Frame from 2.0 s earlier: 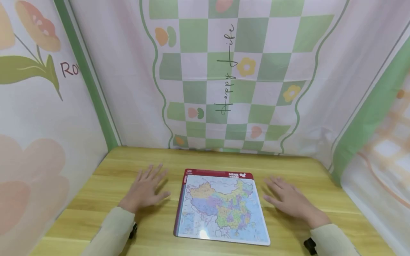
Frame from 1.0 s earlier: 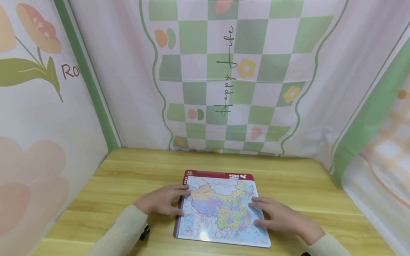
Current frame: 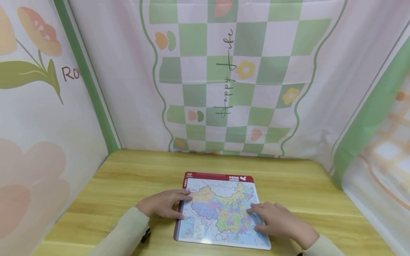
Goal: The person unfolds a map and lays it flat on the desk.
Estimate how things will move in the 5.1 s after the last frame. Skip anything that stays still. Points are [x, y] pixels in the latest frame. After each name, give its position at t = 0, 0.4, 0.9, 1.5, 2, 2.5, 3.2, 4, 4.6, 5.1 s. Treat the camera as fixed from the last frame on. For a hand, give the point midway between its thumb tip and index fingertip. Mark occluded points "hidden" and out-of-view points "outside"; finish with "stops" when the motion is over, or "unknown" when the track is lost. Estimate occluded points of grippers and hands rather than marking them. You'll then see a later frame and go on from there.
folding map with red border: [222, 209] [222, 205] [221, 203] stops
right hand: [258, 220] [258, 215] [256, 207] [254, 199] [253, 195] [251, 193] [249, 189] [259, 201] [265, 206] [265, 206]

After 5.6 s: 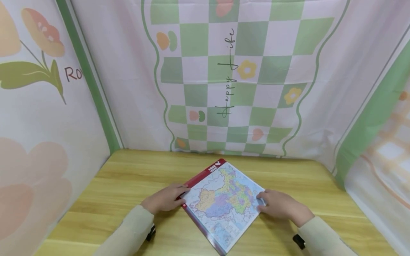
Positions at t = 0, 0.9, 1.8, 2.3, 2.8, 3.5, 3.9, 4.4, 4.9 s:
left hand: [196, 194] [196, 199] [196, 205] [197, 210] [197, 210] [199, 189] [199, 192] [199, 195] [199, 197]
right hand: [265, 204] [262, 197] [258, 189] [256, 186] [255, 186] [257, 199] [258, 206] [257, 203] [255, 198]

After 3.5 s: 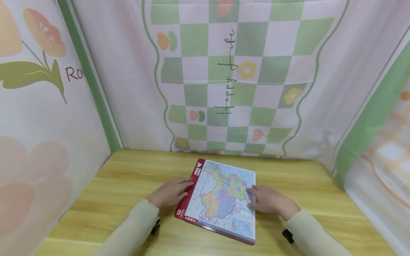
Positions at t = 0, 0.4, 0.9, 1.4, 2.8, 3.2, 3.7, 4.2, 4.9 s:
folding map with red border: [218, 198] [219, 198] [219, 197] [219, 196] [219, 196] [220, 196] [219, 195] [220, 193] [223, 189]
right hand: [256, 198] [258, 206] [256, 203] [254, 198] [259, 192] [260, 191] [259, 190] [258, 186] [263, 179]

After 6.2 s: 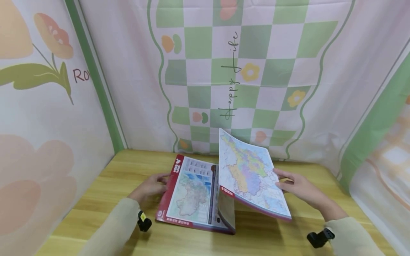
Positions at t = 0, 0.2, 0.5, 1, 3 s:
left hand: [178, 182] [174, 181] [168, 180] [160, 178] unknown
right hand: [283, 176] [286, 176] [290, 176] [299, 178] unknown

